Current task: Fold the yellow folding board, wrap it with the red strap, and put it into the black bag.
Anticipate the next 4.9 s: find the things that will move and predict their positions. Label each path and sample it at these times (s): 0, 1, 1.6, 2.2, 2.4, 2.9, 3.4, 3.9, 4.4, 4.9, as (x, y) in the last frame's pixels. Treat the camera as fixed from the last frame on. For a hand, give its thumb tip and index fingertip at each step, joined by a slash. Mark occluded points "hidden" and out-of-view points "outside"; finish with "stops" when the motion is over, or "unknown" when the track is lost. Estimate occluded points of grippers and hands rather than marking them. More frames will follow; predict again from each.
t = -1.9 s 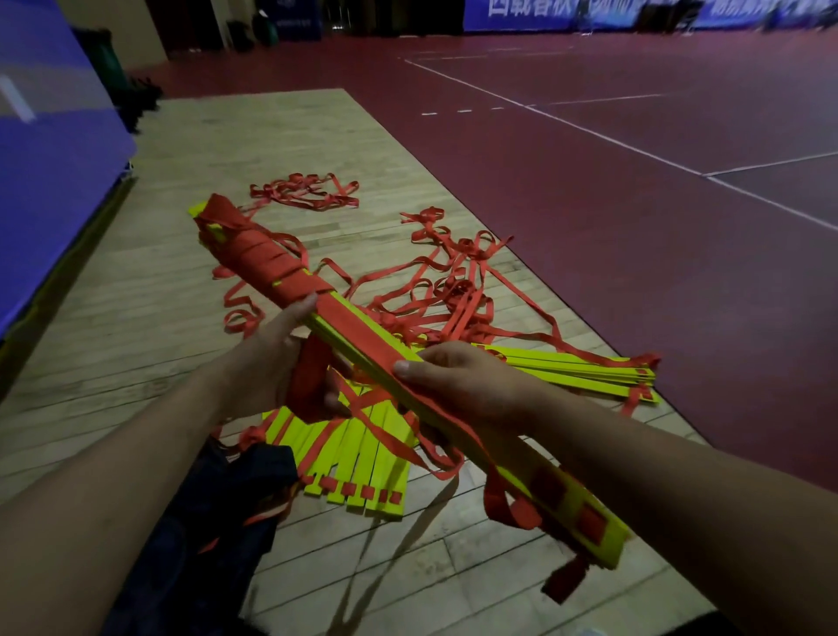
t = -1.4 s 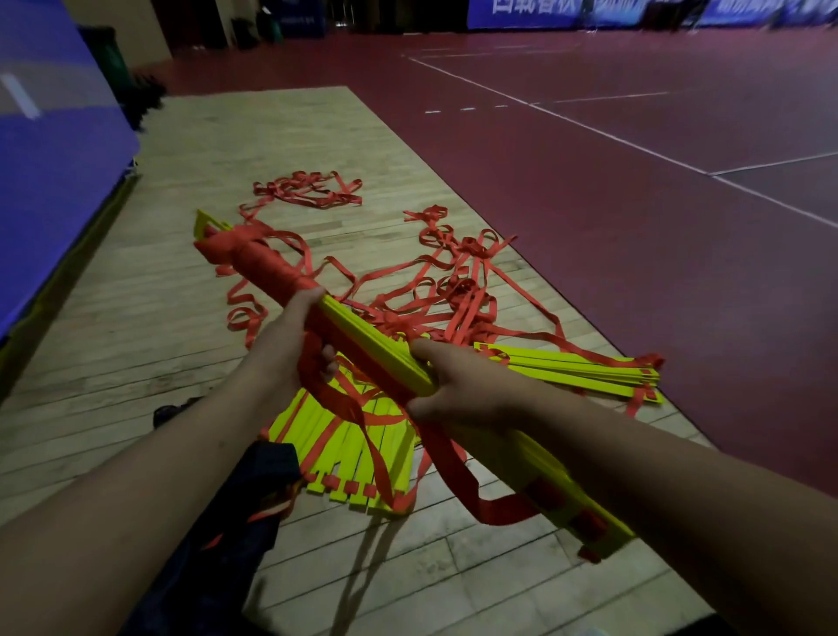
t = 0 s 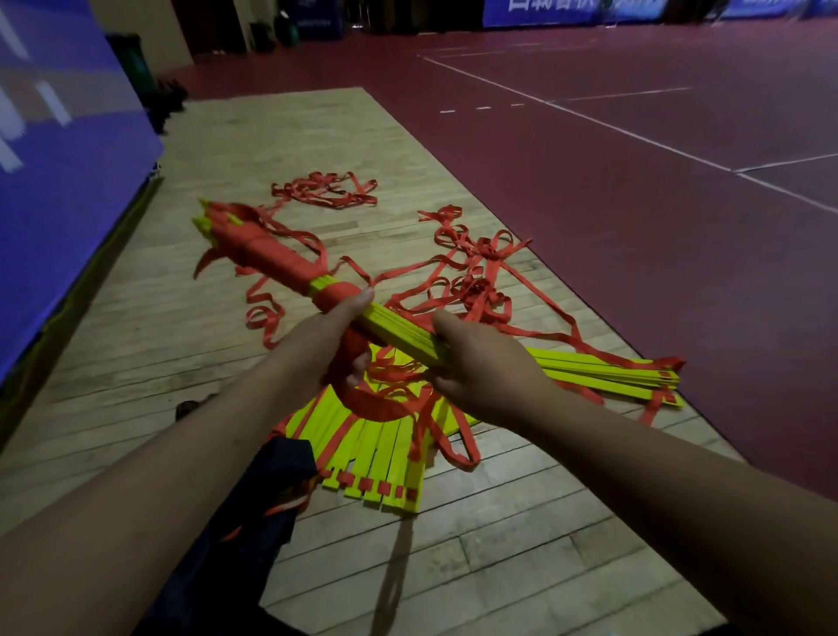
yellow slat bundle wrapped with red strap: (390, 330) (395, 329) (387, 340) (396, 316) (395, 335) (366, 332) (390, 325) (362, 319) (371, 326) (384, 321)
left hand: (371, 287)/(377, 329) (363, 285)/(391, 342) (362, 281)/(374, 309) (395, 298)/(402, 335) (398, 308)/(406, 344) (331, 277)/(366, 284) (385, 305)/(388, 345) (366, 281)/(375, 306) (368, 283)/(392, 314) (366, 279)/(387, 339)
right hand: (425, 374)/(432, 345) (410, 338)/(419, 380) (408, 404)/(413, 375) (426, 381)/(423, 335) (431, 380)/(428, 351) (403, 365)/(404, 394) (411, 373)/(418, 371) (390, 357)/(405, 371) (387, 387)/(394, 396) (400, 357)/(422, 374)

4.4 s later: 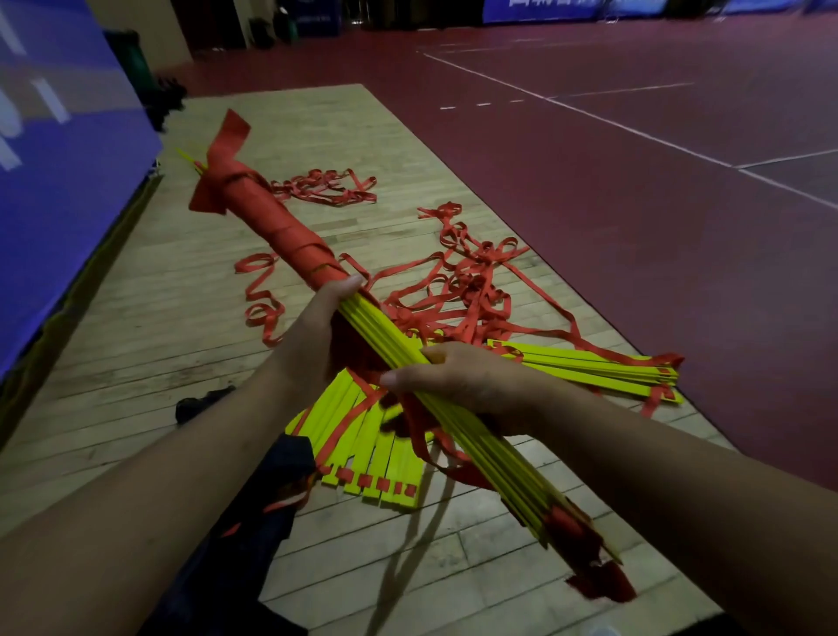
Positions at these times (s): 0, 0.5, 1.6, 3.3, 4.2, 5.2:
yellow slat bundle wrapped with red strap: (367, 321) (380, 316) (336, 306) (395, 330) (392, 317) (374, 318)
left hand: (363, 278)/(387, 309) (361, 274)/(384, 335) (321, 254)/(337, 292) (398, 300)/(402, 351) (397, 291)/(405, 337) (379, 304)/(389, 352)
right hand: (382, 382)/(390, 391) (395, 352)/(417, 369) (401, 337)/(402, 390) (421, 374)/(434, 374) (416, 378)/(418, 342) (402, 362)/(409, 374)

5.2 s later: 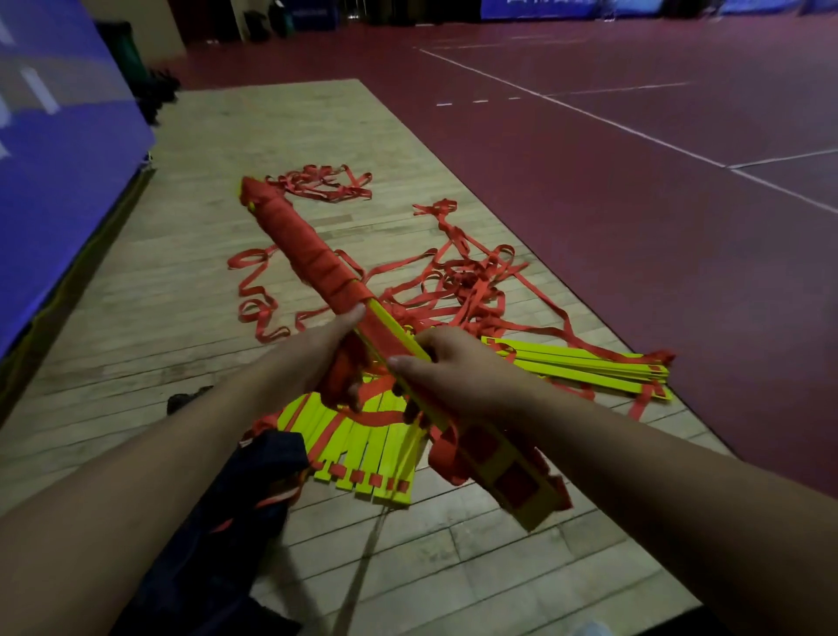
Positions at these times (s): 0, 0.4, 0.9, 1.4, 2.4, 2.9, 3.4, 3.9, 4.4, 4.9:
yellow slat bundle wrapped with red strap: (364, 315) (344, 305) (330, 295) (375, 298) (344, 293) (331, 285) (309, 279) (351, 290) (297, 264) (358, 282)
left hand: (369, 300)/(379, 349) (364, 289)/(374, 329) (354, 275)/(378, 308) (391, 294)/(411, 338) (349, 265)/(375, 302) (366, 282)/(371, 314) (327, 306)/(336, 303) (393, 282)/(391, 330) (339, 283)/(346, 288) (372, 290)/(369, 339)
right hand: (391, 359)/(399, 370) (392, 385)/(405, 348) (379, 370)/(383, 389) (418, 369)/(430, 331) (374, 341)/(385, 374) (382, 349)/(405, 331) (367, 376)/(376, 388) (405, 365)/(414, 331) (367, 352)/(347, 380) (396, 364)/(409, 360)

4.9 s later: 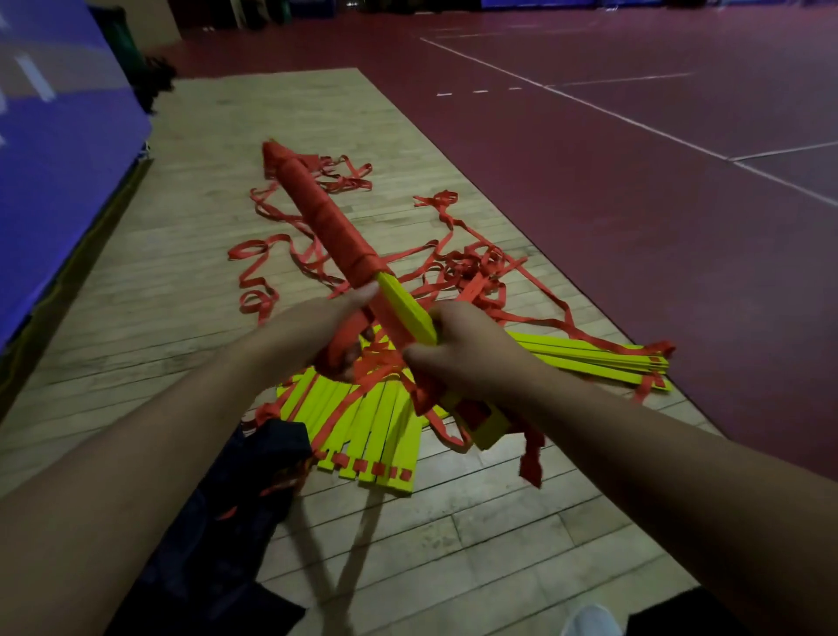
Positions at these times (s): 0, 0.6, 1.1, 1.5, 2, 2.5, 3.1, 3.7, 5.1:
yellow slat bundle wrapped with red strap: (364, 269) (311, 242) (326, 250) (310, 269) (317, 249) (339, 270) (314, 240) (343, 288) (294, 243)
left hand: (378, 277)/(375, 327) (344, 265)/(355, 273) (350, 247)/(375, 285) (369, 280)/(366, 295) (371, 272)/(374, 282) (368, 265)/(386, 301) (363, 282)/(367, 288) (381, 292)/(389, 336) (374, 284)/(372, 295)
right hand: (403, 350)/(415, 347) (359, 364)/(370, 348) (364, 350)/(391, 336) (372, 328)/(389, 303) (377, 286)/(345, 342) (375, 328)/(383, 358) (377, 371)/(382, 369) (404, 365)/(417, 354) (383, 315)/(406, 318)

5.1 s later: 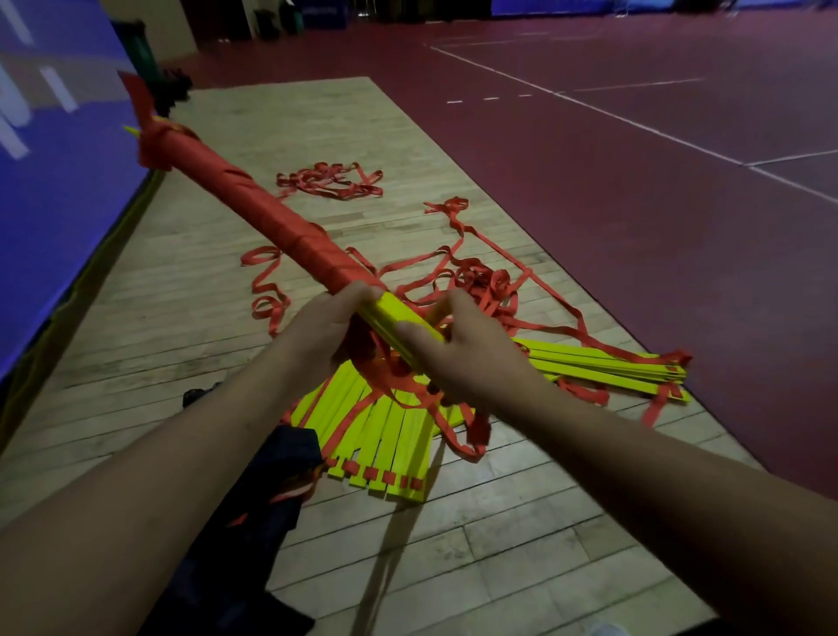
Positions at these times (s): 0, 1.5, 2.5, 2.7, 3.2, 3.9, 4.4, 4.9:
yellow slat bundle wrapped with red strap: (309, 249) (319, 245) (312, 227) (303, 231) (314, 244) (326, 265) (370, 267) (342, 250)
left hand: (388, 290)/(386, 302) (397, 301)/(404, 309) (403, 336)/(419, 330) (392, 325)/(408, 322) (407, 296)/(404, 313) (392, 300)/(409, 316) (433, 315)/(426, 333) (395, 318)/(411, 327)
right hand: (398, 323)/(421, 325) (410, 309)/(401, 355) (394, 374)/(396, 398) (390, 360)/(400, 367) (382, 328)/(424, 311) (399, 313)/(391, 349) (384, 353)/(414, 334) (388, 327)/(372, 368)

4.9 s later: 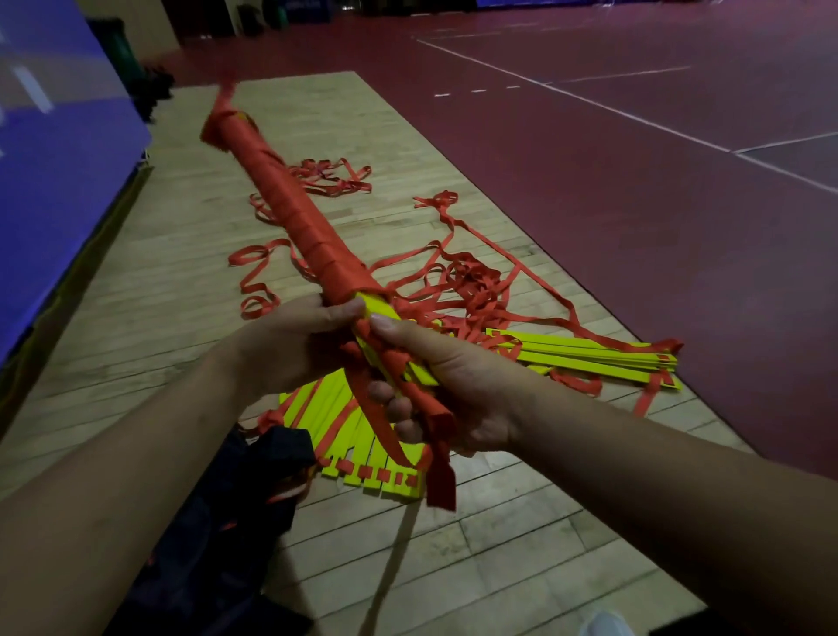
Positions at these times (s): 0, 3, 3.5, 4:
yellow slat bundle wrapped with red strap: (317, 244) (342, 301) (386, 283) (481, 332)
right hand: (366, 323)/(352, 365) (380, 394)/(394, 373) (435, 354)/(424, 350) (444, 322)/(446, 325)

